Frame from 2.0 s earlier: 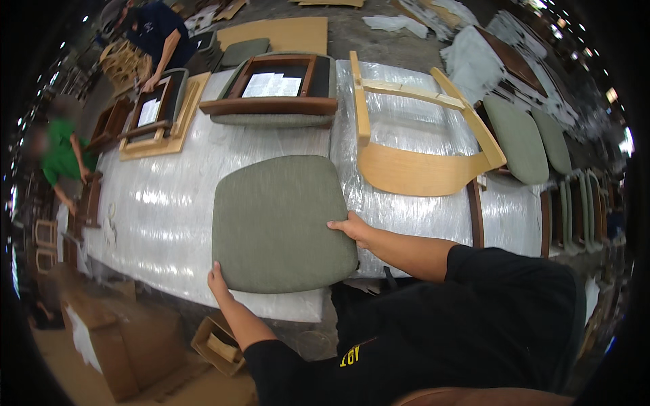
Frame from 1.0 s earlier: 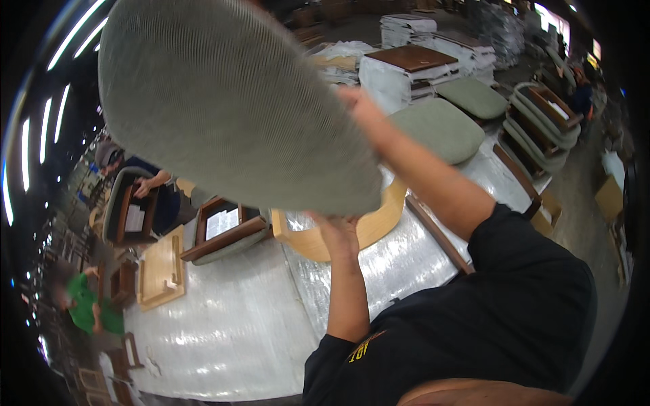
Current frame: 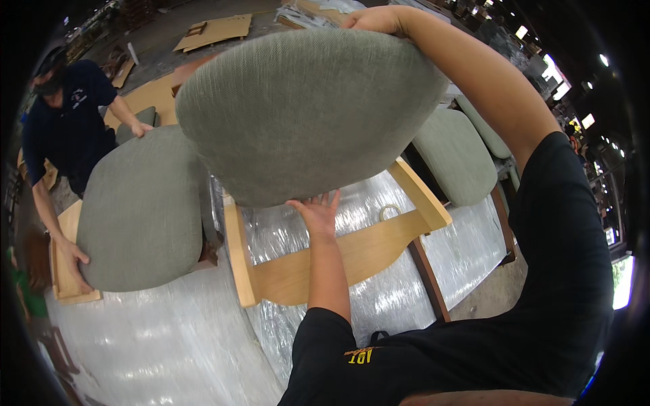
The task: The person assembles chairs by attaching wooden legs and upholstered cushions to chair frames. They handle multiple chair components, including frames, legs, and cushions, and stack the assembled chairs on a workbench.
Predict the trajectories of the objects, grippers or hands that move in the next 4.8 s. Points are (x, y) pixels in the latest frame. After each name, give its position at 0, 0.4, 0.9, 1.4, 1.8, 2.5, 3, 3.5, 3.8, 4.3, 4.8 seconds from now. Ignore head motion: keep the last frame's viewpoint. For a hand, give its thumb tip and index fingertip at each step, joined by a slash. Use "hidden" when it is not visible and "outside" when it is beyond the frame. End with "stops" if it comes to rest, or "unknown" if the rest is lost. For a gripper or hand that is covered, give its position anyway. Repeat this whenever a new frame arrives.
green upholstered seat with dark wood frame: (305, 114) (301, 116) (351, 132) (351, 132) (345, 140) (346, 141) (339, 141) (310, 137) stops
small wooden dowel block with white tape: (423, 227) (423, 227) (423, 227) (423, 231) (449, 258) (435, 94) (427, 87) (482, 99) (458, 152) (121, 200) (161, 105)
left hand: (284, 200)/(305, 182) (284, 198)/(304, 184) (335, 294)/(325, 275) (372, 239)/(372, 221) (368, 76)/(328, 71) (412, 79)/(389, 70) (414, 82)/(394, 72) (456, 96)/(438, 63) (446, 177)/(451, 105) (113, 199)/(120, 177) (159, 162)/(113, 124)
right hand: (344, 39)/(343, 47) (325, 44)/(324, 44) (458, 171)/(456, 170) (415, 237)/(424, 227) (449, 245)/(452, 252) (441, 92)/(431, 85) (431, 87)/(421, 77) (487, 110)/(476, 96) (456, 114)/(423, 99) (257, 95)/(268, 67) (166, 73)/(177, 80)

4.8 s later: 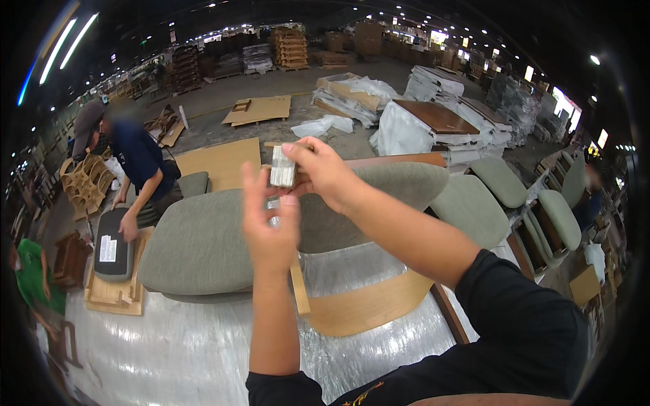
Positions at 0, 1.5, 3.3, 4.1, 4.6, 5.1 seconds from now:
green upholstered seat with dark wood frame: (366, 203) (359, 202) (438, 139) (540, 215) (516, 211) (475, 212)
small wooden dowel block with white tape: (282, 168) (257, 183) (270, 375) (280, 371) stops
left hand: (283, 195)/(249, 171) (257, 178)/(271, 182) (280, 375)/(274, 383) (477, 255)/(480, 262) (457, 193)/(452, 186) (435, 186)/(430, 177)
right hand: (285, 153)/(282, 156) (363, 153)/(372, 161) (473, 100)/(471, 90) (577, 183)/(575, 168) (562, 230)/(563, 217) (503, 245)/(504, 234)

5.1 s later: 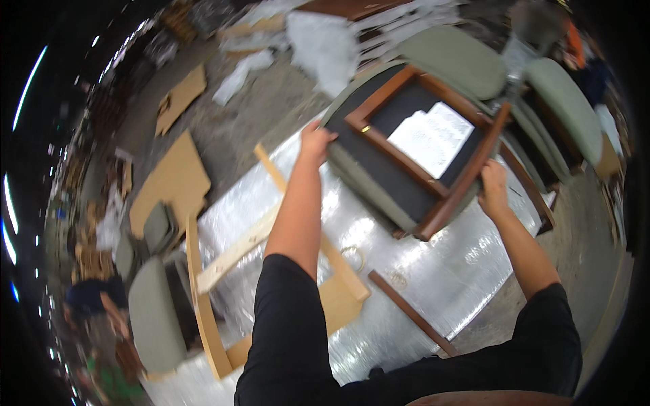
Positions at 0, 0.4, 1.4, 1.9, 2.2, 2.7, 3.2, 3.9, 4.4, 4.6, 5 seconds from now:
green upholstered seat with dark wood frame: (155, 315) (155, 315) (135, 318) (99, 263) (143, 355) (148, 309) (176, 259) (183, 260) (189, 265) (186, 269) (191, 273)
left hand: (332, 131)/(323, 116) (219, 364)/(217, 341) (283, 400)/(272, 404) (251, 402)/(241, 402) outside (177, 359)/(168, 340) (180, 289)/(177, 275) (199, 287)/(192, 275) (197, 299)/(191, 289) (132, 307)/(141, 289) (131, 307)/(142, 294)
right hand: (484, 183)/(481, 169) (500, 175)/(500, 159) (137, 343)/(122, 329) (41, 265)/(36, 239) unknown

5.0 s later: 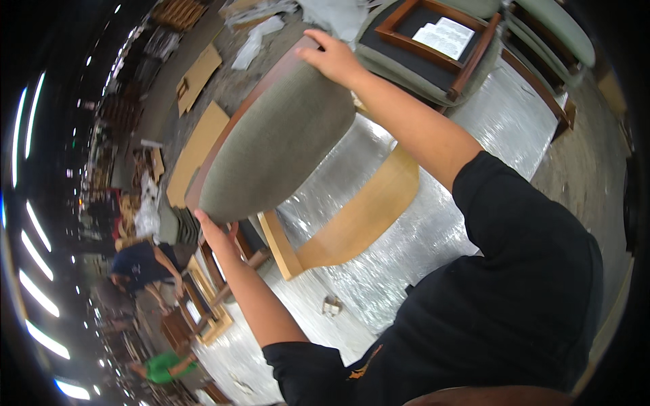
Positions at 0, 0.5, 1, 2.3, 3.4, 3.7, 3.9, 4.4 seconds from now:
green upholstered seat with dark wood frame: (274, 137) (266, 168) (266, 168) (287, 138) (249, 186) (260, 167) stops
small wooden dowel block with white tape: (332, 306) (331, 304) (340, 281) (307, 38) (188, 243) (195, 206) (196, 206) (187, 205)
left hand: (199, 210)/(206, 206) (334, 303)/(322, 308) (359, 289)/(332, 279) (222, 112)/(223, 130) (183, 241)/(184, 232) (188, 208)/(189, 199) (189, 209)/(192, 200) (183, 205)/(183, 197)
right hand: (301, 53)/(309, 35) (415, 191)/(412, 193) (342, 280)/(338, 255) (307, 39)/(308, 28) (209, 157)/(207, 138) (227, 132)/(236, 115) stops

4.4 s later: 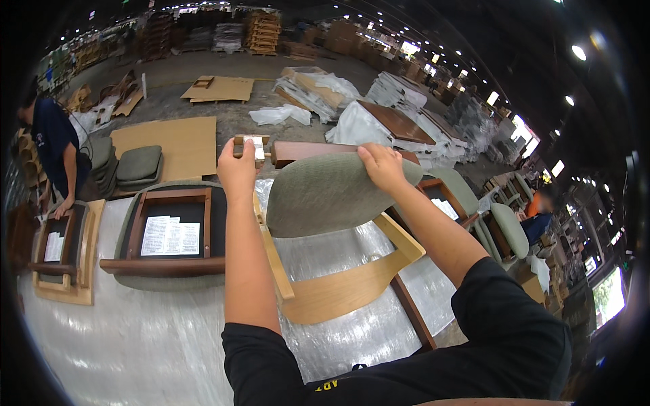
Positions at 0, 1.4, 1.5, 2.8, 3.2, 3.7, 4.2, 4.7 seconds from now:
green upholstered seat with dark wood frame: (337, 193) (339, 196) (339, 195) (579, 214) (581, 257) (496, 205) (461, 201) (457, 202)
small wooden dowel block with white tape: (251, 148) (156, 279) (166, 292) (204, 359) stops
left hand: (249, 143)/(243, 140) (152, 245)/(137, 245) (166, 292)/(150, 293) (440, 259)/(391, 188) (520, 301)/(507, 269) (484, 220)/(474, 212) (435, 194)/(424, 196) (433, 194)/(423, 197)
right hand: (361, 151)/(361, 149) (359, 154)/(362, 153) (359, 155)/(363, 154) (598, 170)/(593, 159) (616, 192)/(621, 175) (526, 219)/(517, 221) (476, 196)/(474, 205) (471, 195)/(470, 199)

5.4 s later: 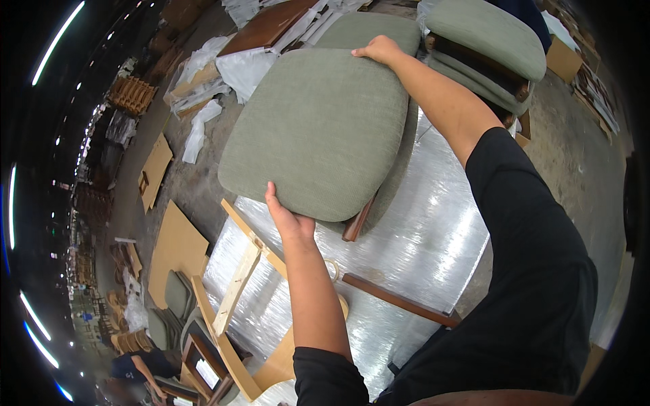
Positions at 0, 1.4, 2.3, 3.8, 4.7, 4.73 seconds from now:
green upholstered seat with dark wood frame: (315, 134) (267, 215) stops
green upholstered seat with dark wood frame: outside outside outside (199, 281) (181, 354) (181, 357)
left hand: (272, 185)/(286, 173) (324, 397)/(330, 391) outside (151, 306)/(153, 297) (152, 350)/(141, 340) (149, 357)/(141, 350)
right hand: (352, 55)/(369, 53) (194, 383)/(190, 380) outside (236, 318)/(236, 314) (178, 343)/(168, 337) (168, 345)/(154, 339)

